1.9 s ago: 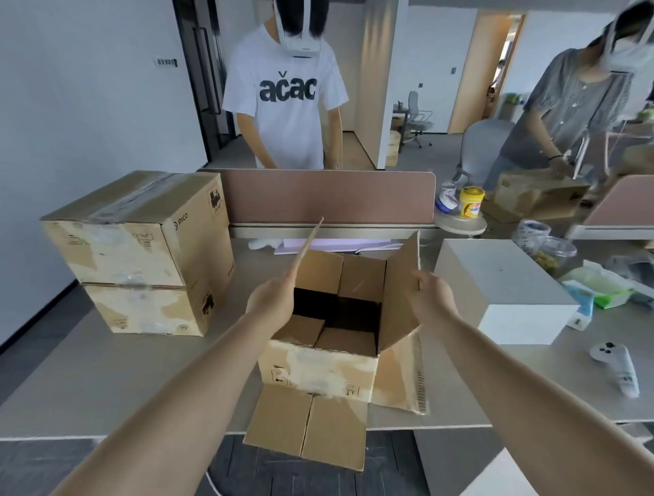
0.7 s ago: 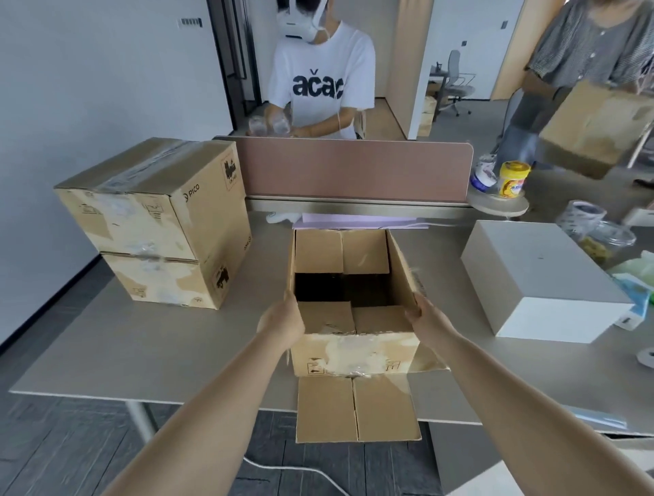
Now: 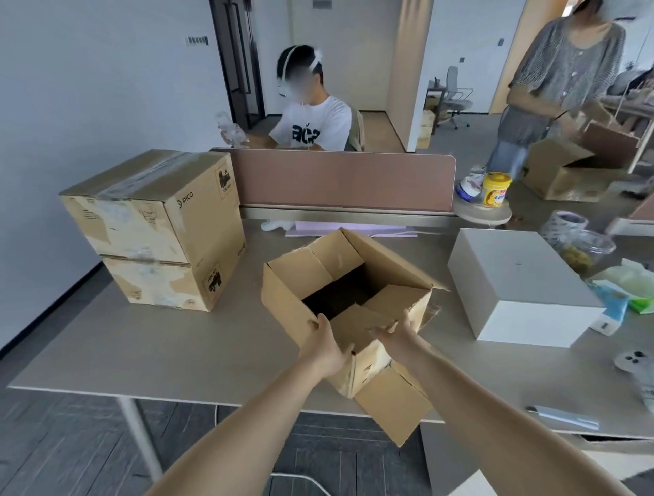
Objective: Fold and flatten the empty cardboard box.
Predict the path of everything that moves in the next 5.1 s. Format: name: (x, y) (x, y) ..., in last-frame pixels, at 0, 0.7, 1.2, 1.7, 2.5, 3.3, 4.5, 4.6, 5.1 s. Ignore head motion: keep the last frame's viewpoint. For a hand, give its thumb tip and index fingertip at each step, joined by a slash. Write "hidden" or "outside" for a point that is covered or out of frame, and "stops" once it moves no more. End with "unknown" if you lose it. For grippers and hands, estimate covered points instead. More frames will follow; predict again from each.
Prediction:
empty cardboard box with open flaps: (347, 312) (324, 327) (322, 323) (321, 322) (313, 320) (306, 317) (313, 315) stops
left hand: (352, 341)/(318, 310) (315, 315)/(309, 317) (318, 310)/(305, 296) (280, 279)/(264, 239) (278, 310)/(242, 294) (277, 311)/(239, 296) (279, 299)/(266, 288) (280, 298)/(269, 287) (282, 290)/(268, 283)
right hand: (373, 325)/(405, 307) (382, 331)/(380, 303) (357, 318)/(373, 302) (340, 321)/(346, 307) (308, 307)/(329, 323) (310, 306)/(334, 312) (385, 295)/(379, 260) (385, 300)/(380, 268) (362, 296)/(371, 285)

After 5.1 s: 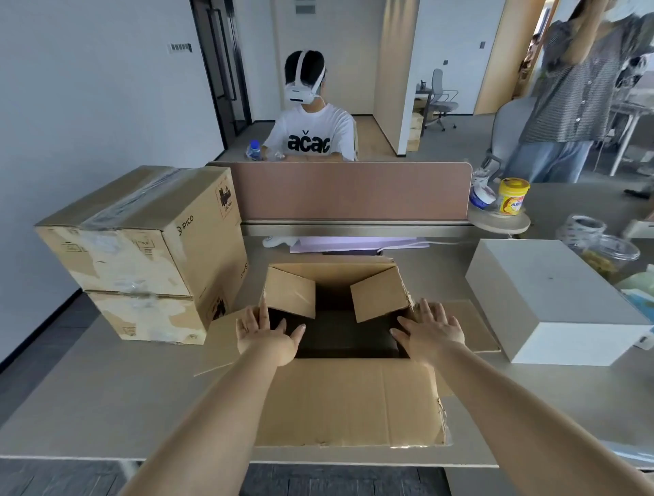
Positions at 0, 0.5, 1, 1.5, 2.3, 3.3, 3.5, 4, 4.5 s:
empty cardboard box with open flaps: (342, 353) (342, 348) (338, 353) (365, 326) (395, 357) (393, 367) (389, 374) (394, 382) (401, 372)
left hand: (301, 324)/(282, 314) (292, 311)/(263, 291) (251, 336)/(249, 297) (281, 298)/(262, 275) (384, 362)/(381, 308) (371, 332)/(378, 327) (360, 349)/(370, 344) (381, 381)/(363, 335) (405, 370)/(379, 377)
right hand: (393, 326)/(399, 311) (392, 319)/(412, 290) (417, 325)/(415, 300) (450, 309)/(427, 282) (448, 388)/(431, 362) (507, 400)/(505, 403) (491, 427)/(481, 418) (470, 422)/(485, 393) (476, 396)/(495, 362)

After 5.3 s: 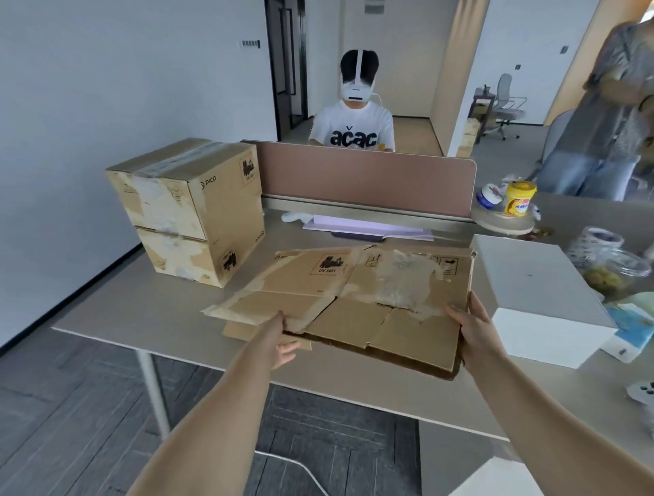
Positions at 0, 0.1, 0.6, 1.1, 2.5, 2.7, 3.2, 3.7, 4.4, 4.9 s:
empty cardboard box with open flaps: (353, 300) (354, 300) (360, 327) (357, 319) (270, 301) (174, 325) outside outside outside outside
left hand: (287, 314)/(284, 325) (282, 316)/(277, 324) (285, 329)/(264, 321) (270, 322)/(243, 311) (117, 304)/(89, 320) outside outside outside outside outside
right hand: (445, 305)/(448, 281) (447, 305)/(449, 279) (451, 324)/(451, 306) (441, 307)/(442, 295) (367, 283)/(376, 273) (292, 284)/(302, 268) (96, 297)/(107, 276) outside outside outside

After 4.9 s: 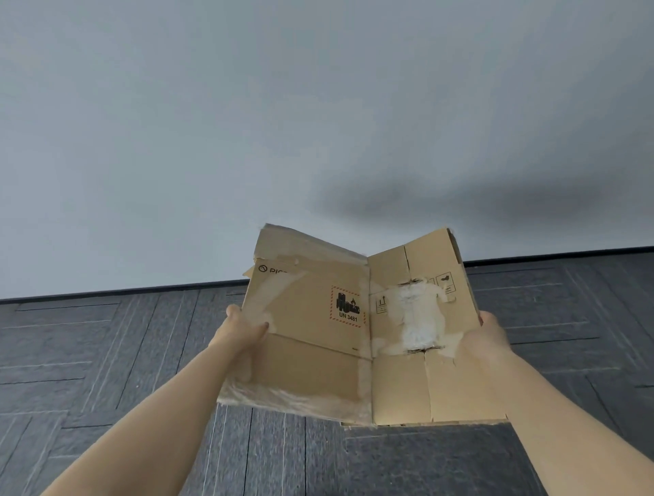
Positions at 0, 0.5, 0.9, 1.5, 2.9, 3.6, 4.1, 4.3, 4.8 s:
empty cardboard box with open flaps: (366, 329) (356, 301) (356, 307) (343, 317) (343, 322) (347, 322) (344, 328) (345, 330) (345, 337)
left hand: (264, 323)/(239, 318) (289, 310)/(274, 304) (296, 307)/(284, 301) (282, 315)/(272, 311) (283, 313)/(285, 317) (296, 299)/(313, 312) (284, 339)/(285, 341) (279, 347)/(280, 345) (290, 363)/(272, 348)
right hand: (463, 336)/(465, 319) (413, 329)/(426, 314) (408, 330)/(419, 317) (393, 336)/(403, 328) (323, 349)/(316, 329) (341, 332)/(332, 320) (323, 357)/(327, 350) (324, 366)/(328, 358) (338, 379)/(337, 362)

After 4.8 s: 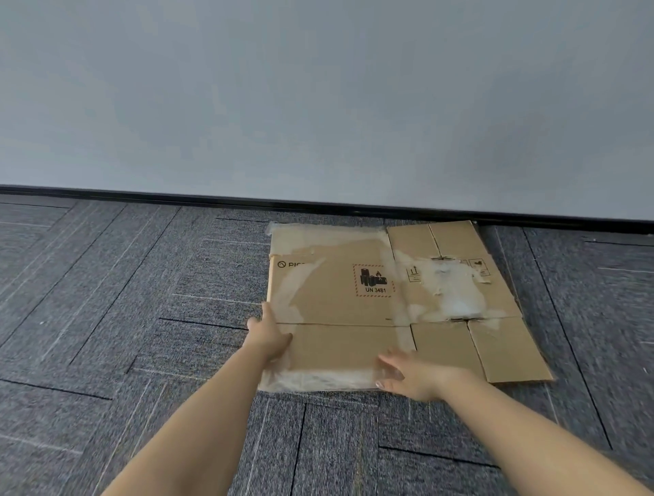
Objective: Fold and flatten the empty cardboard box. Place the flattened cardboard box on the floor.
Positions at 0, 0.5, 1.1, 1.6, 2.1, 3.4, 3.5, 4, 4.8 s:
empty cardboard box with open flaps: (399, 307) (401, 294) (393, 293) (395, 286) (395, 286) hidden hidden hidden hidden
left hand: (289, 334)/(260, 301) (287, 289)/(278, 263) (322, 350)/(318, 295) (352, 312)/(349, 274) unknown
right hand: (377, 383)/(378, 349) (411, 378)/(415, 336) (446, 364)/(418, 325) (437, 349)/(441, 328) unknown

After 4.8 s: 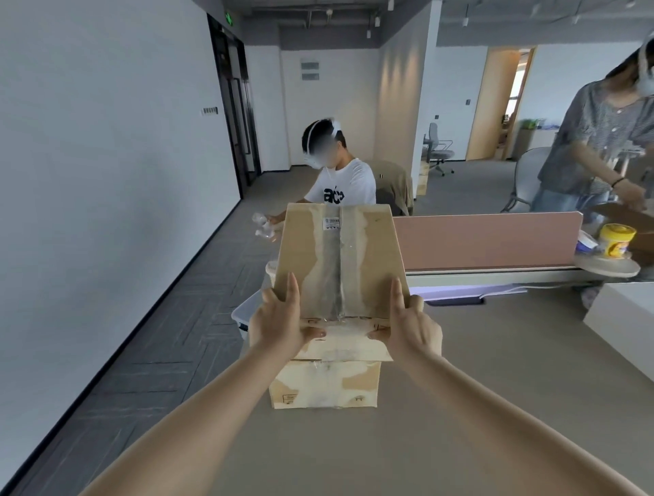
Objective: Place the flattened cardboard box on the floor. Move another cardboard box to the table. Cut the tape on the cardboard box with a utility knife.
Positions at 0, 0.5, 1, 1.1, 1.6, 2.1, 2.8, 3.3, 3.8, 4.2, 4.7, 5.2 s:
taped cardboard box: (339, 281) (545, 356) (570, 390) (568, 391) (558, 388) (561, 389) (602, 378) (602, 378) (602, 378) (613, 382) (608, 376) (601, 378)
left hand: (325, 329)/(286, 268) (530, 393)/(484, 327) (572, 447)/(516, 378) (573, 449)/(518, 378) (568, 452)/(516, 380) (573, 449)/(521, 378) (612, 424)/(564, 367) (599, 429)/(559, 371) (606, 430)/(560, 368) (617, 423)/(565, 387) (585, 395)/(571, 365) (585, 402)/(568, 388)
right hand: (371, 327)/(398, 276) (595, 407)/(609, 348) (635, 450)/(641, 392) (635, 450)/(641, 393) (636, 454)/(638, 394) (640, 451)/(639, 391) outside outside outside outside outside/(648, 419) outside

